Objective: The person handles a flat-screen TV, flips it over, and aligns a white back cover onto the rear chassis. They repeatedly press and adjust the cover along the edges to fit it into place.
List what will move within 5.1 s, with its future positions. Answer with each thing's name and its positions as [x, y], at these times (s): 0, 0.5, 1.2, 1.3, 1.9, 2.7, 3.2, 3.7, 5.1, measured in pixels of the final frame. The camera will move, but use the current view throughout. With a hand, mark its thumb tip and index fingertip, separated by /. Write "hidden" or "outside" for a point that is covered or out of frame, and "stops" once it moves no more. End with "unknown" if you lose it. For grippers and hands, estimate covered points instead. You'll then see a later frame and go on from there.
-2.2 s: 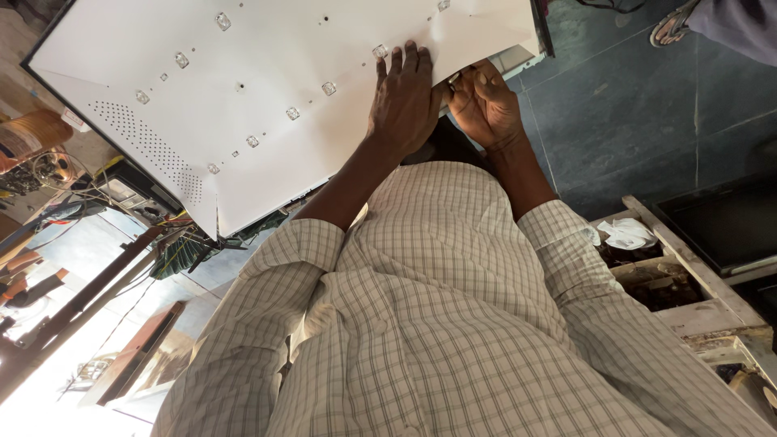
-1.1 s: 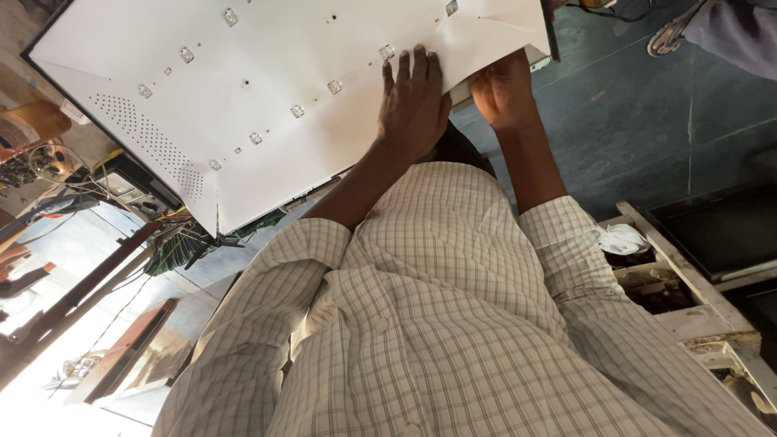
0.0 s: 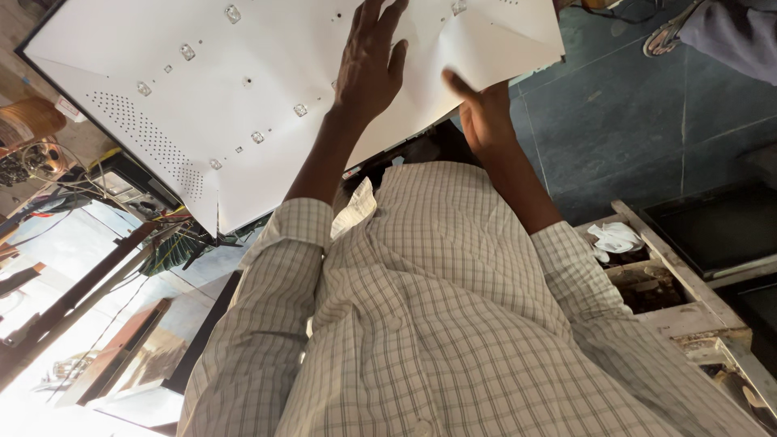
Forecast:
left hand: [402, 43]/outside [414, 34]/[394, 28] [416, 26]/[398, 20] [416, 26]/[398, 25] [378, 46]/[376, 44] [394, 81]/[387, 53] [398, 85]/[386, 54] [442, 102]/[410, 53] [443, 97]/[443, 84]
right hand: [448, 81]/[470, 43] [459, 65]/[474, 47] [458, 64]/[471, 49] [457, 64]/[469, 51] [442, 77]/[449, 59] [439, 79]/[452, 61] [438, 80]/[449, 63] [487, 38]/[487, 31] outside

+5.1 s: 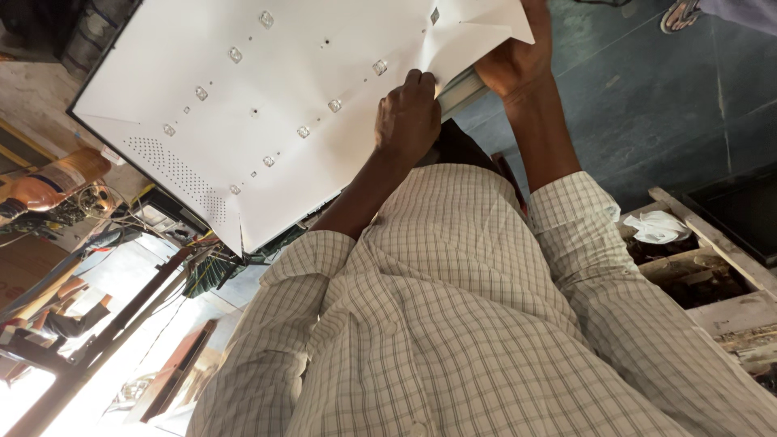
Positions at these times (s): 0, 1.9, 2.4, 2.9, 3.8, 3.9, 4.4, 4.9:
left hand: [430, 103]/[429, 91] [432, 106]/[432, 99] [430, 108]/[432, 97] [429, 101]/[424, 95] [405, 56]/[400, 65] [408, 33]/[393, 41] [412, 33]/[395, 19] [415, 36]/[400, 31]

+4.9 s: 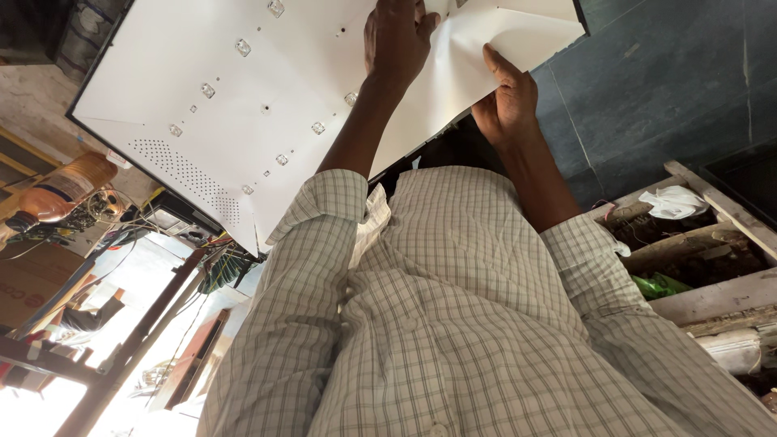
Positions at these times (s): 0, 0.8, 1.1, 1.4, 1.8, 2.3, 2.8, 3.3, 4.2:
white perforated TV backing sheet: [318, 66] [318, 65] [317, 64] [320, 67] [334, 64] [338, 70] stops
left hand: [435, 17]/[420, 12] [433, 15]/[418, 7] [433, 15]/[416, 11] [438, 18]/[424, 17] [445, 122]/[446, 41] [436, 62]/[424, 69] stops
right hand: [489, 51]/[477, 53] [470, 67]/[475, 55] [473, 63]/[475, 46] [460, 67]/[462, 52] [440, 139]/[447, 40] [476, 62]/[454, 33] [474, 57]/[463, 38] [468, 60]/[460, 37] [463, 83]/[451, 60]

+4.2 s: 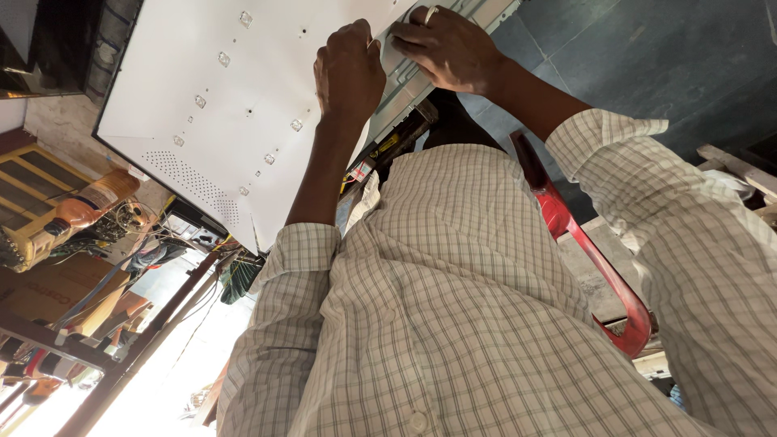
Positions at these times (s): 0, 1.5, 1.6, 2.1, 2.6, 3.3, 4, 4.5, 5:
left hand: [376, 44]/[364, 54] [375, 67]/[366, 71] [373, 68]/[363, 71] [374, 68]/[363, 68] [369, 68]/[357, 67] [367, 65]/[354, 62] [365, 66]/[353, 62] [374, 70]/[363, 68] [372, 71]/[364, 72]
right hand: [414, 64]/[397, 42] [415, 52]/[402, 38] [418, 53]/[402, 36] [419, 51]/[408, 39] [420, 50]/[403, 36] [414, 48]/[398, 34] [418, 52]/[399, 33] [419, 56]/[402, 36] unknown

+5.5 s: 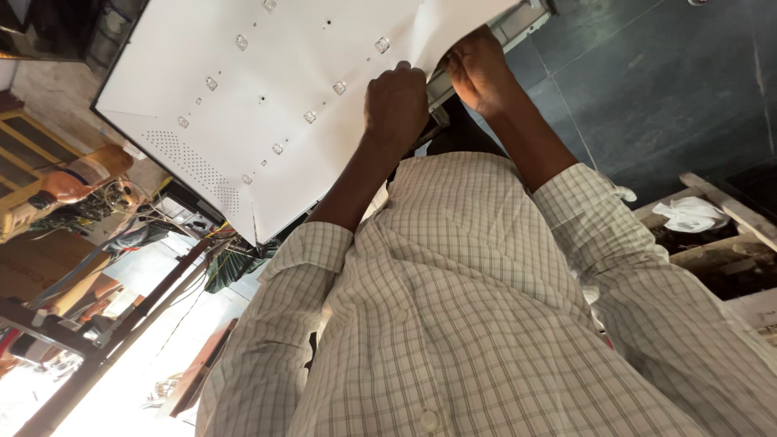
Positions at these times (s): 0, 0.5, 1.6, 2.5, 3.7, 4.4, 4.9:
right hand: [459, 25]/[442, 22] [455, 14]/[436, 19] [437, 33]/[448, 45] [435, 32]/[439, 41] [435, 41]/[439, 52] [435, 60]/[433, 65] [458, 36]/[455, 44]

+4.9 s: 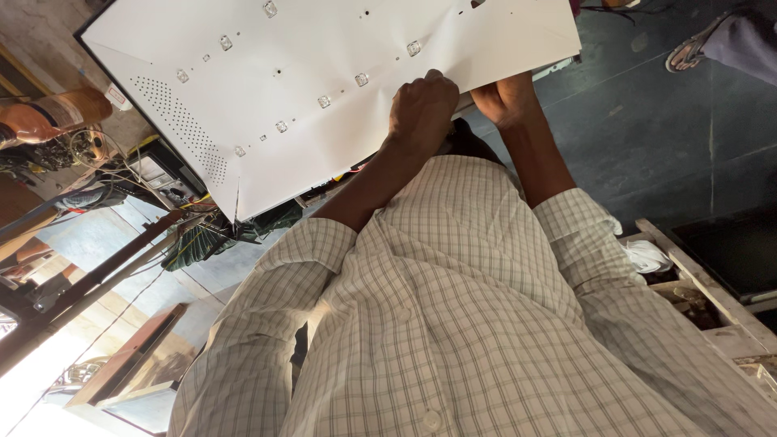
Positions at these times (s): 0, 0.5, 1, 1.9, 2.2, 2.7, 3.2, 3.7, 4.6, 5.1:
left hand: [434, 104]/[437, 103] [438, 107]/[440, 109] [421, 86]/[413, 75] [394, 114]/[398, 112] [389, 117]/[394, 108] [395, 114]/[394, 108] [387, 122]/[389, 117] [387, 122]/[390, 117] [393, 122]/[395, 118] [395, 122]/[396, 119]
right hand: [490, 47]/[485, 54] [497, 46]/[484, 46] [458, 61]/[449, 64] [466, 67]/[460, 70] [450, 68]/[444, 70] [432, 77]/[433, 83] [429, 87]/[431, 91] [434, 83]/[439, 93] [427, 90]/[428, 92] [428, 90]/[428, 90]

